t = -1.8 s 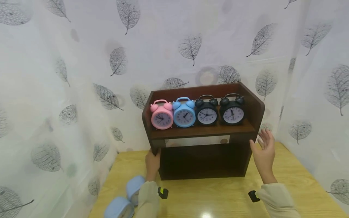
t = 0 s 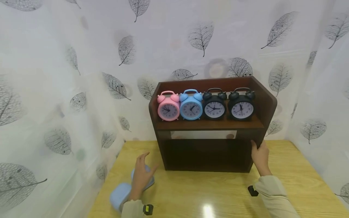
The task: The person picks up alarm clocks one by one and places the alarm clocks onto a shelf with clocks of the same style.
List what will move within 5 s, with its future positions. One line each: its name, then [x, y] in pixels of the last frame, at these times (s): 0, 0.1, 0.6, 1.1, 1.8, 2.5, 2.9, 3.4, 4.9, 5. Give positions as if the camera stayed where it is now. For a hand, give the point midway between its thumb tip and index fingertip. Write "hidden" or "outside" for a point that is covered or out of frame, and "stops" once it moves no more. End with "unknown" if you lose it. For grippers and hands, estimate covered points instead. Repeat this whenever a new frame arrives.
light blue square alarm clock: [143, 178] [143, 178] [143, 178] [143, 178] [145, 177] [148, 175] [150, 174] stops
left hand: [153, 159] [151, 161] [149, 170] [149, 173] [146, 170] [148, 170] [151, 168] [145, 171] [148, 177] [148, 176]

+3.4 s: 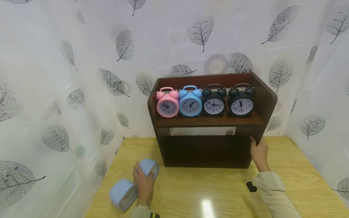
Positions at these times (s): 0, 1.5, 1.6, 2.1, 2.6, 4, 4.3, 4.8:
light blue square alarm clock: [149, 170] [150, 170] [150, 170] [151, 170] [151, 170] [151, 170] [151, 170] [156, 172]
left hand: [144, 168] [148, 174] [148, 173] [148, 172] [148, 172] [149, 171] [149, 171] [154, 171]

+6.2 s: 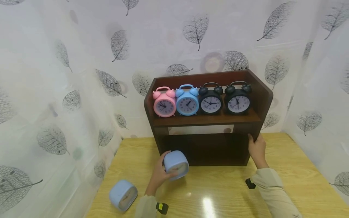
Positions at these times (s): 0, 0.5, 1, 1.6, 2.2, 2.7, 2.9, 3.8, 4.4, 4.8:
light blue square alarm clock: [176, 165] [188, 160] [200, 156] [211, 148] [219, 144] [221, 143] [222, 143] [228, 146] stops
left hand: [174, 163] [186, 158] [198, 154] [209, 145] [218, 140] [219, 139] [220, 140] [227, 143] [226, 145] [225, 146]

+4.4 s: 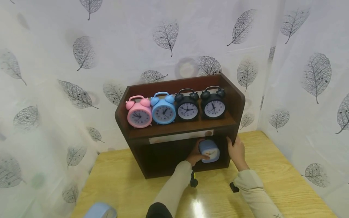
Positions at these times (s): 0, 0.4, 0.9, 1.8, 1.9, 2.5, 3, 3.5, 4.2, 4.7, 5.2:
light blue square alarm clock: [209, 151] [209, 151] [209, 151] [212, 149] [212, 149] [214, 148] [214, 148] [211, 147] [203, 147] [199, 148] [197, 149]
left hand: [207, 149] [206, 150] [205, 148] [206, 147] [207, 147] [208, 147] [210, 146] [207, 146] [200, 146] [196, 147] [193, 148]

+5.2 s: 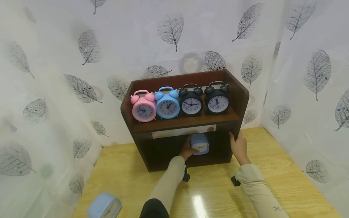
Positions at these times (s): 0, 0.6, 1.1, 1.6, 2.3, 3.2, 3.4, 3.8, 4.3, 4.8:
light blue square alarm clock: [105, 207] [105, 207] [105, 207] [105, 207] [105, 207] [105, 207] [105, 207] [105, 207] [109, 208] [113, 204]
left hand: [195, 143] [195, 143] [194, 144] [187, 147] [170, 161] [128, 179] [123, 182] [115, 189] [114, 195] [116, 192]

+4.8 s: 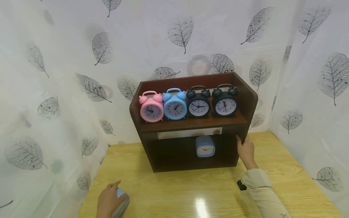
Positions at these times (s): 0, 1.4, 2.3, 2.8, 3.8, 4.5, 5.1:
light blue square alarm clock: [118, 202] [124, 195] [125, 193] [125, 192] [139, 188] [149, 180] [160, 171]
left hand: [121, 190] [118, 192] [120, 191] [120, 191] [137, 185] [145, 179] [157, 170]

